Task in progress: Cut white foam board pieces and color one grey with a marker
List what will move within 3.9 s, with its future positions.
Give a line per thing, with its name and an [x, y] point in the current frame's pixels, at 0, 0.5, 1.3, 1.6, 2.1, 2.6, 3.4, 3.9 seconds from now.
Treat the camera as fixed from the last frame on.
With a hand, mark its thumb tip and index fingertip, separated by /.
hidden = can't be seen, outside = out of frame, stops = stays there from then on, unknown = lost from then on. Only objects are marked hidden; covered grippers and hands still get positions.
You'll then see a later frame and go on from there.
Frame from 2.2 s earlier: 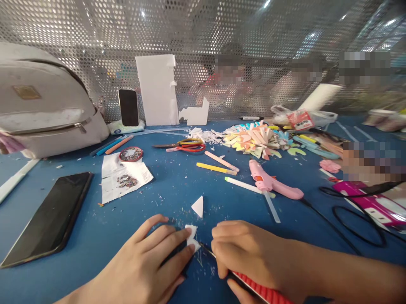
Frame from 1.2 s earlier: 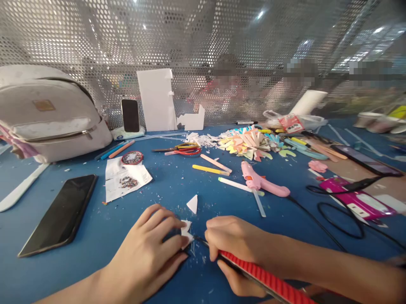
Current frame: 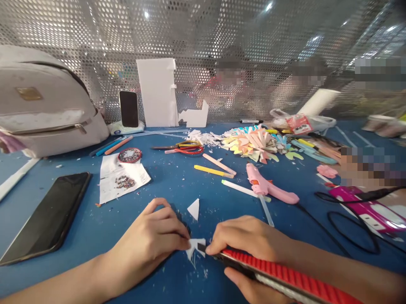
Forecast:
red utility knife: [273, 275] [268, 276] [249, 303] [253, 301] [251, 298] [253, 295] [247, 299] [251, 292]
right hand: [232, 268]/[211, 257] [227, 266]/[208, 257] [221, 286]/[214, 279] [219, 279]/[211, 274] [222, 278]/[212, 277] [232, 279]/[218, 279] [219, 282]/[212, 277] [223, 270]/[208, 265]

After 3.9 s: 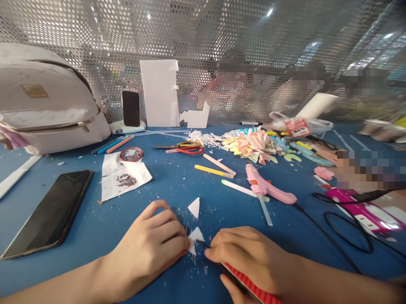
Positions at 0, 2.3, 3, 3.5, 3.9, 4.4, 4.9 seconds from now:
red utility knife: [251, 285] [240, 261] [205, 244] [273, 278] [289, 274] [272, 265] [249, 253]
small notched white foam piece: [195, 239] hidden [189, 237] [189, 237] [189, 239] [188, 236] [178, 242]
right hand: [224, 265]/[209, 260] [224, 261]/[211, 252] [219, 256]/[225, 266] [235, 263]/[222, 259] [241, 260]/[223, 250] [218, 263]/[207, 245] [212, 264]/[197, 247]

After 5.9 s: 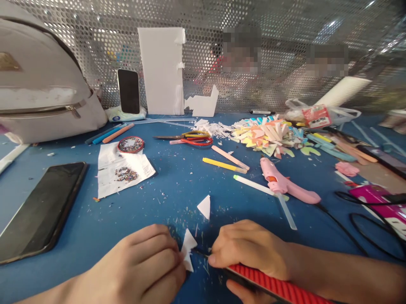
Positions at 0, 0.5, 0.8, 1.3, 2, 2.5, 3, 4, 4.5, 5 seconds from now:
red utility knife: [276, 286] [286, 278] [277, 270] [281, 281] [291, 282] hidden [236, 201] hidden hidden hidden
small notched white foam piece: [188, 249] [190, 254] [190, 253] [190, 253] [191, 255] [195, 258] [192, 263] [174, 246] [176, 251] [176, 242]
left hand: [180, 273]/[191, 271] [182, 271]/[193, 266] [180, 270]/[193, 266] [178, 276]/[193, 268] [181, 265]/[191, 263] [181, 252]/[192, 253] [188, 256]/[190, 249] [180, 243]/[174, 237] [179, 247]/[173, 240] [174, 241]/[168, 237]
right hand: [226, 275]/[210, 265] [231, 279]/[215, 261] [233, 280]/[211, 263] [233, 277]/[216, 266] [235, 277]/[217, 260] [252, 240]/[244, 240] [234, 199]/[225, 185] [183, 248]/[171, 223] [181, 255]/[171, 215] [215, 258]/[203, 233]

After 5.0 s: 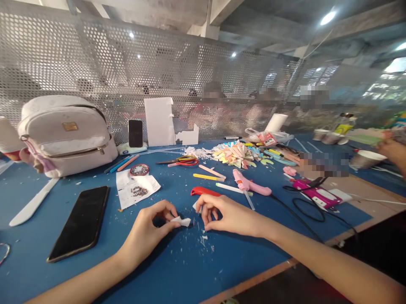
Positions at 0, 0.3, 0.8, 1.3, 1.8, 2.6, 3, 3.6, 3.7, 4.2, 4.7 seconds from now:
red utility knife: [211, 193] [211, 193] [211, 193] [211, 193] [211, 193] [211, 193] [211, 193] [211, 193] [211, 193] [224, 187] [228, 183]
small notched white foam piece: [181, 221] [182, 222] [182, 222] [181, 223] [181, 223] [181, 222] [180, 221] [182, 227] [180, 227] [165, 221] [165, 221]
left hand: [181, 219]/[176, 220] [181, 220]/[177, 221] [181, 220]/[177, 222] [181, 221]/[176, 223] [179, 222]/[176, 223] [180, 219]/[176, 222] [178, 217]/[177, 223] [178, 214]/[185, 218] [177, 213]/[184, 218] [166, 195]/[171, 197] [192, 133]/[190, 129]
right hand: [206, 228]/[197, 213] [203, 233]/[198, 222] [208, 233]/[198, 224] [207, 234]/[203, 234] [201, 231]/[198, 232] [204, 209]/[198, 206] [195, 145]/[196, 141] [196, 143]/[196, 138] [197, 143]/[197, 138] [215, 200]/[216, 196] [218, 199]/[208, 190]

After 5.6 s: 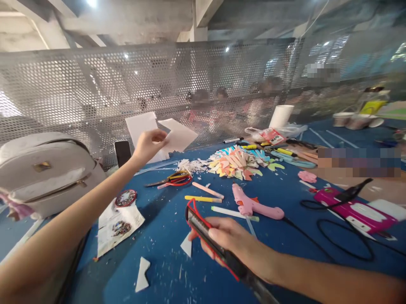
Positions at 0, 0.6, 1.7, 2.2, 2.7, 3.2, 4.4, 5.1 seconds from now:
red utility knife: [222, 252] [197, 220] [242, 297] [231, 302] outside outside [224, 290] [215, 269]
jagged white foam board: [178, 136] [159, 297] outside outside outside outside outside outside
jagged white foam offcut strip: hidden hidden hidden hidden hidden [195, 267] [202, 275] [206, 270]
small white foam triangle: [187, 246] [184, 214] stops
left hand: [170, 138]/[168, 135] outside outside outside outside outside outside outside
right hand: [203, 232]/[192, 244] [189, 199]/[187, 207] [209, 285]/[198, 274] [207, 286]/[204, 292] [208, 292]/[210, 302] outside [206, 291]/[196, 267] [205, 277]/[196, 259]

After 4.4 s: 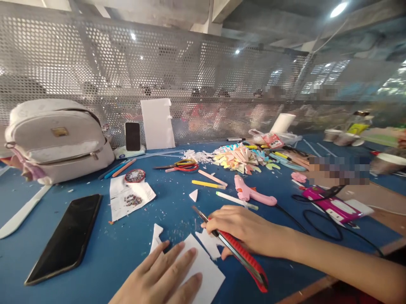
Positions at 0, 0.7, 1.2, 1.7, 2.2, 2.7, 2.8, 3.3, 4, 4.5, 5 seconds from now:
red utility knife: [235, 249] [229, 234] [240, 236] [254, 239] [232, 270] [236, 249] [236, 247] [238, 242] [255, 227] [236, 224] [230, 233]
small notched white foam piece: [157, 233] [157, 233] [157, 233] [161, 251] [153, 236] [153, 234] [154, 235] [154, 237] [153, 229] stops
jagged white foam board: [200, 272] [190, 274] [195, 288] [193, 295] [192, 282] [197, 261] [198, 260] [201, 254] [204, 254] [202, 251] [204, 256]
jagged white foam offcut strip: [210, 242] [212, 240] [198, 185] [189, 149] stops
left hand: [186, 300]/[198, 275] outside/[195, 281] outside [157, 265]/[173, 245] [144, 234]/[161, 227] [144, 233]/[159, 226] [145, 232]/[161, 226] [146, 226]/[165, 226] outside/[204, 254] [188, 291]/[199, 254] [188, 278]/[200, 265]
right hand: [217, 252]/[208, 234] [216, 242]/[208, 228] unknown

